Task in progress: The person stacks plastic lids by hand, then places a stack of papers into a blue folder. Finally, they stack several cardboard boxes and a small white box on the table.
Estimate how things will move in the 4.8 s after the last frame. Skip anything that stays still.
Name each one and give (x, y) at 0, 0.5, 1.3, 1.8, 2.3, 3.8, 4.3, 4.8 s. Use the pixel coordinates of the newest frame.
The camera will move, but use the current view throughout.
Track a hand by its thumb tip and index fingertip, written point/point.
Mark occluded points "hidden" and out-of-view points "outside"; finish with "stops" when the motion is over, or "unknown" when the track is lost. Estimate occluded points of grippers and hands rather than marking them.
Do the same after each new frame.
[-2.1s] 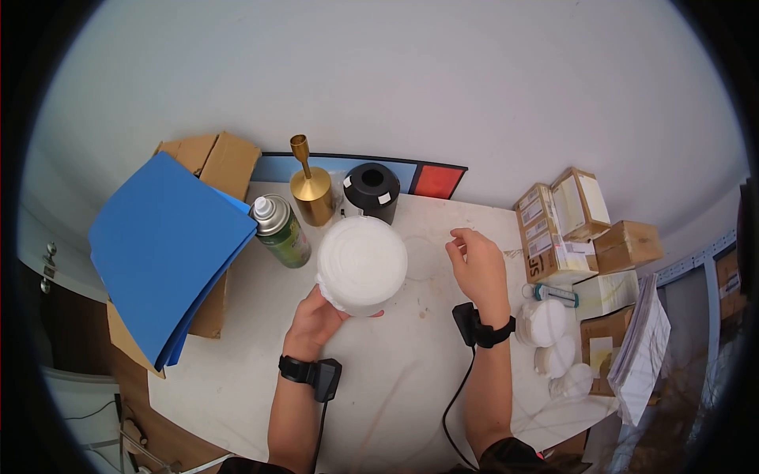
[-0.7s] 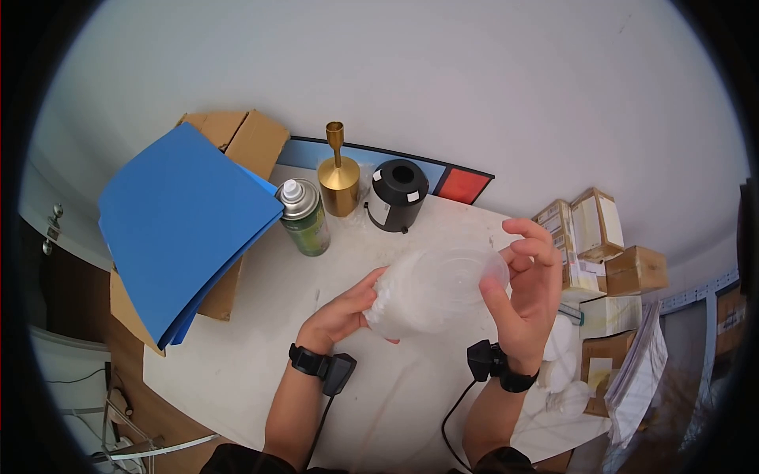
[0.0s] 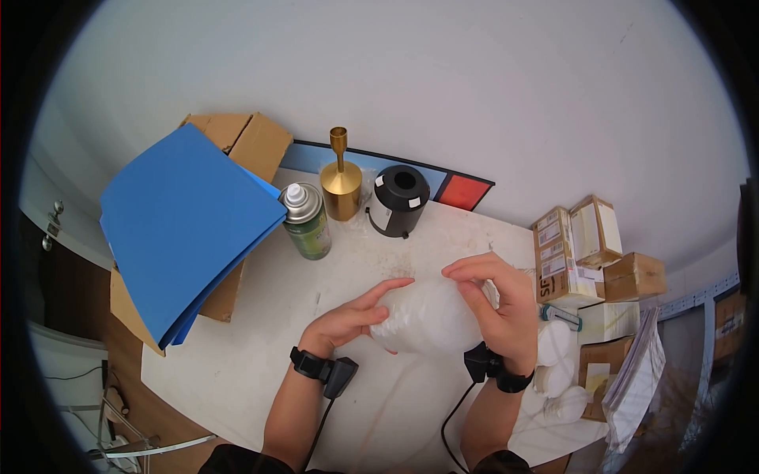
tall stack of translucent plastic lids: (419, 318) (412, 313) (408, 306) (403, 307) (460, 324) hidden hidden (490, 367)
left hand: (389, 309)/(409, 281) (381, 302)/(404, 277) (376, 294)/(400, 273) (380, 290)/(401, 275) (407, 319)/(418, 294) (499, 409)/(527, 378) (494, 390)/(523, 358) (487, 379)/(500, 349)
right hand: (464, 285)/(457, 274) (446, 281)/(440, 273) (399, 340)/(415, 261) (390, 334)/(402, 263) (482, 340)/(523, 297) (499, 420)/(510, 398) (442, 407)/(454, 377) (499, 370)/(497, 339)

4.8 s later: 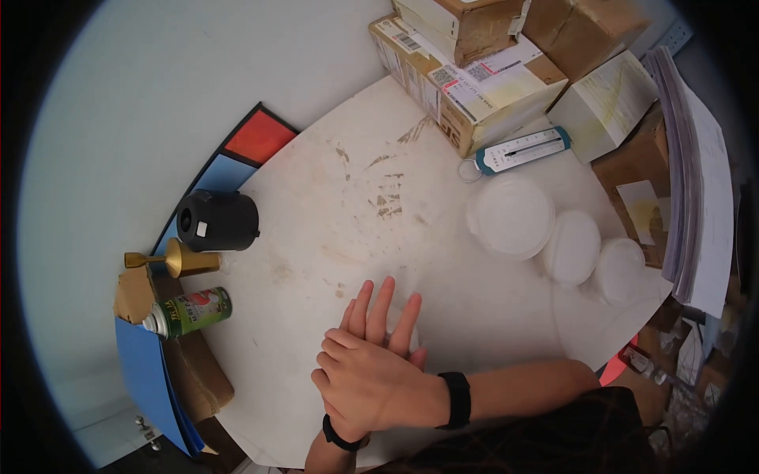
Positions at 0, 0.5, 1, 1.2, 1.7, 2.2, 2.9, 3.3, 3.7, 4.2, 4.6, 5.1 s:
tall stack of translucent plastic lids: (406, 337) (404, 331) hidden hidden hidden hidden (382, 314) (369, 314) (361, 318) (346, 309) (337, 314) (346, 325)
short stack of translucent plastic lids: (512, 218) (512, 218) (512, 218) (512, 218) (512, 218) (512, 218) (476, 278) (457, 308) (449, 355) (448, 353) (436, 380) (428, 398)
left hand: (421, 345)/(418, 292) (414, 343)/(421, 291) (408, 344)/(417, 293) (412, 344)/(421, 290) (413, 344)/(417, 293) (418, 354)/(416, 310) (419, 397)/(403, 365) (401, 402)/(366, 360) (401, 403)/(367, 360) (388, 384)/(322, 342) (364, 396)/(317, 335) (382, 401)/(323, 358)
right hand: (415, 340)/(398, 287) (408, 343)/(388, 292) (332, 390)/(323, 365) (338, 385)/(332, 363) (343, 388)/(344, 373) (358, 386)/(339, 377) (471, 298)/(493, 228) (460, 339)/(474, 272) (454, 377)/(478, 316) (454, 382)/(475, 319) (441, 402)/(468, 345) (428, 412)/(456, 365)

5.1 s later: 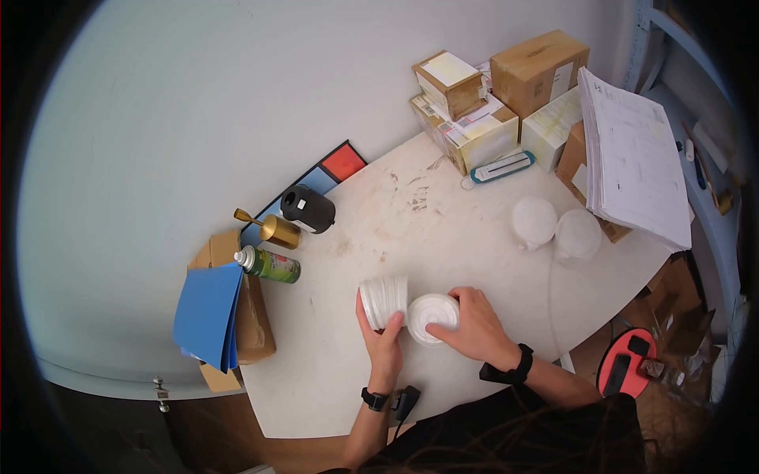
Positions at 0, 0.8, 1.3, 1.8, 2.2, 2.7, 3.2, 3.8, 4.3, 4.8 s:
tall stack of translucent plastic lids: (384, 301) (414, 305) (438, 278) (417, 301) (414, 302) (414, 302) (414, 302) (407, 315) (399, 311) hidden
short stack of translucent plastic lids: (433, 319) (463, 292) (415, 305) (408, 335) (411, 333) (416, 302) (418, 296) (406, 290) (401, 293) hidden
left hand: (400, 316)/(365, 289) (436, 321)/(400, 282) (401, 335)/(403, 304) (376, 349)/(384, 302) (379, 344)/(382, 304) (388, 305)/(384, 291) (393, 299)/(386, 287) (376, 284)/(386, 262) (375, 283)/(385, 264) (440, 299)/(426, 256)
right hand: (432, 329)/(454, 295) (464, 295)/(482, 258) (418, 324)/(401, 312) (431, 378)/(431, 359) (433, 358)/(439, 308) (435, 323)/(444, 289) (435, 310)/(446, 278) (418, 298)/(410, 280) (416, 296)/(408, 280) (431, 297)/(420, 272)

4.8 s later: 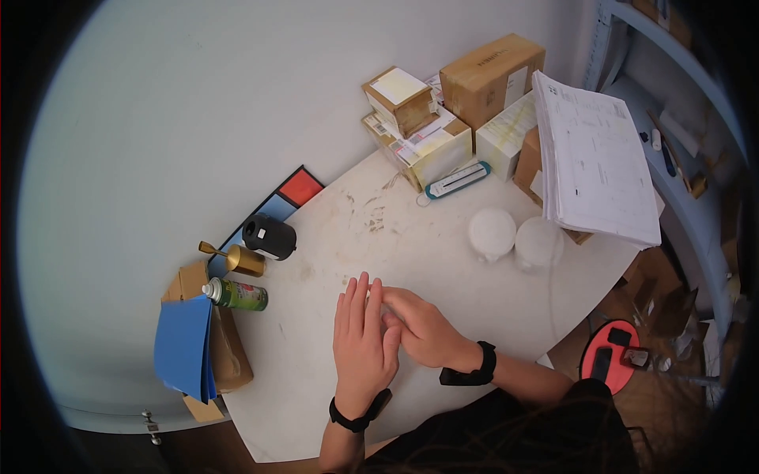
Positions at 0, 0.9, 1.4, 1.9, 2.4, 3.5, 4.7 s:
short stack of translucent plastic lids: (492, 233) (478, 240) (448, 278) (388, 313) (354, 350) (358, 330) (370, 337)
right hand: (388, 321)/(375, 298) (482, 255)/(475, 207) (450, 288)/(443, 239) (400, 338)/(379, 335) (390, 372)/(385, 321) (379, 343)/(380, 300) (382, 332)/(380, 303)

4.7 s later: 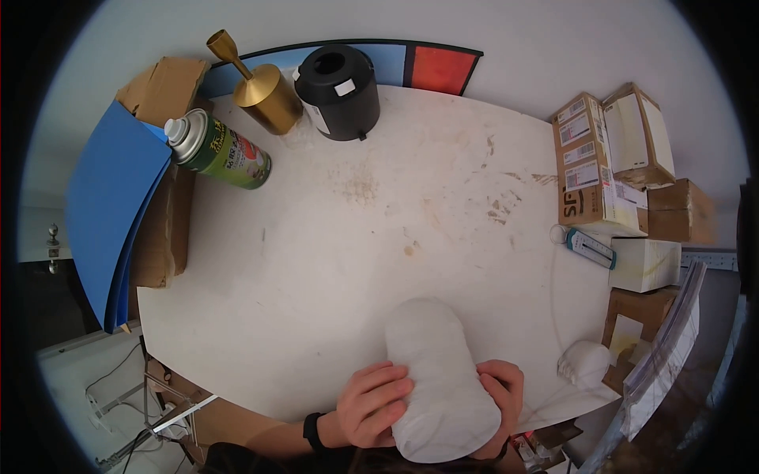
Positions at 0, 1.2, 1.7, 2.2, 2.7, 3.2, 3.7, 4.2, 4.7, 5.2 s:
short stack of translucent plastic lids: (444, 412) hidden hidden hidden hidden hidden (444, 382) stops
short stack of translucent plastic lids: (585, 364) (585, 364) (585, 364) (570, 371) (535, 390) (570, 394) (542, 441) outside (478, 453) (487, 457)
left hand: (418, 417)/(403, 399) (515, 427)/(565, 368) (497, 374)/(534, 327) (490, 387)/(528, 344) (504, 430)/(547, 398) (482, 436)/(523, 417) outside outside (415, 457)/(417, 444) (409, 440)/(413, 422)
right hand: (461, 415)/(482, 376) (485, 435)/(523, 397) (601, 386)/(612, 368) (576, 376)/(589, 361) (552, 394)/(575, 361) (592, 414)/(593, 374) (568, 471)/(570, 412) outside/(534, 437) outside/(544, 426) outside/(597, 443)

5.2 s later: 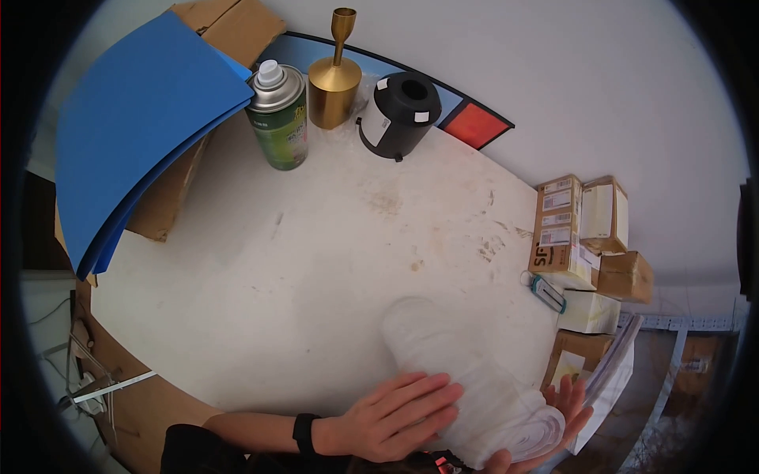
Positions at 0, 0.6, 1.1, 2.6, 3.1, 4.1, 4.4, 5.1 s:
tall stack of translucent plastic lids: (416, 331) (417, 329) (408, 317) hidden hidden hidden hidden hidden
short stack of translucent plastic lids: (512, 424) (493, 429) (471, 367) hidden hidden hidden hidden hidden
left hand: (437, 424)/(449, 403) (448, 442)/(454, 378) (414, 383)/(432, 304) (521, 384)/(558, 348) (517, 383)/(562, 350) (488, 385)/(530, 353) (499, 351)/(535, 315) (483, 352)/(514, 303)
right hand: (498, 456)/(590, 399) (479, 458)/(521, 407) (445, 425)/(512, 366) (523, 401)/(534, 362) (513, 397)/(526, 369) (494, 398)/(505, 370) (493, 346)/(490, 314) (495, 356)/(496, 319)

